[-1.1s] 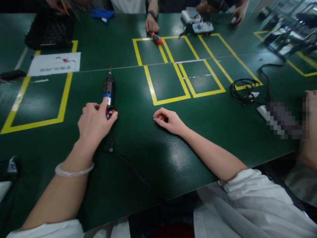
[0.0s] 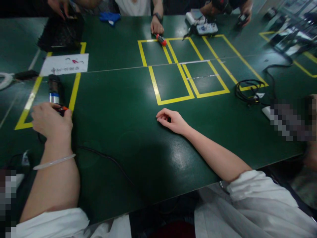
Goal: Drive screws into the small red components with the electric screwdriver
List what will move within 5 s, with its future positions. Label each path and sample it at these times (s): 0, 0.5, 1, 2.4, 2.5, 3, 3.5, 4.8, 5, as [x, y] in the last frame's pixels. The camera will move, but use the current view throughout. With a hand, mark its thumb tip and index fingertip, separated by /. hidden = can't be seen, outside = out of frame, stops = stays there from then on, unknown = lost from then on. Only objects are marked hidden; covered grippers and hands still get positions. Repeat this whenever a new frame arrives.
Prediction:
small red switch component: [63, 108] [58, 99] [158, 123] [156, 121] stops
left hand: [74, 110]/[60, 108] [69, 105]/[65, 101] [158, 121]/[159, 111] [159, 125]/[155, 121] [158, 124]/[155, 121] stops
right hand: [159, 120]/[157, 119] [159, 120]/[157, 119] [156, 128]/[155, 122] [157, 122]/[158, 121] [158, 122]/[158, 121] stops

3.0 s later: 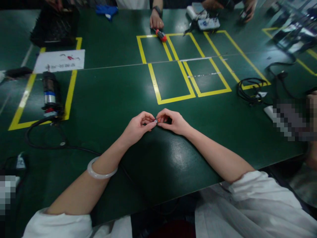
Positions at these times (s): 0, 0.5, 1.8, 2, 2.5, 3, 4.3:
black and blue corded electric screwdriver: [50, 95] [50, 95] [50, 95] [50, 95] [50, 95] [51, 95] [153, 106]
left hand: [158, 125]/[154, 121] [157, 125]/[154, 123] [156, 124]/[154, 120] [157, 124]/[154, 121] [83, 102]/[59, 92] [80, 108]/[60, 108] [154, 128]/[150, 110]

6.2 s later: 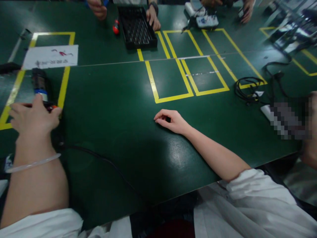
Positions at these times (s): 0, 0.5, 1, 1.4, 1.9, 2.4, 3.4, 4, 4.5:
right hand: [157, 121]/[155, 122] [157, 121]/[155, 122] [157, 122]/[155, 122] [155, 129]/[153, 121] [155, 127]/[156, 123] [156, 126]/[156, 121] stops

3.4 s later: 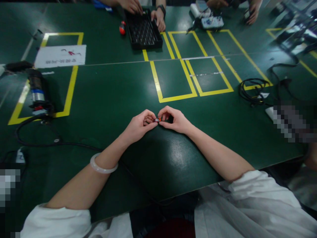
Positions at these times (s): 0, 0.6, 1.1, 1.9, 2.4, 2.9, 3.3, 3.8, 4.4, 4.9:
black and blue corded electric screwdriver: [38, 92] [38, 92] [38, 92] [38, 92] [41, 92] [45, 92] [106, 88] [152, 101] [154, 101] [156, 101]

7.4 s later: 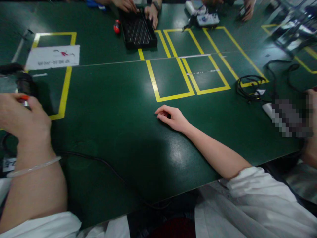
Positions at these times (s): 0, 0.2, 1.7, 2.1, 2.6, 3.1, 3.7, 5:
small red switch component: hidden [102, 97] [155, 118] stops

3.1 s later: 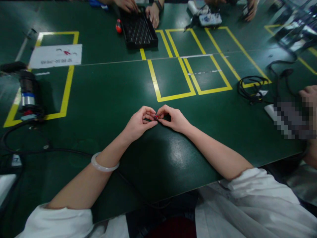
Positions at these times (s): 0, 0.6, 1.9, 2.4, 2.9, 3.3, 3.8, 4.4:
black and blue corded electric screwdriver: [28, 95] [28, 95] hidden hidden [61, 89] [119, 89] [151, 98] [151, 99]

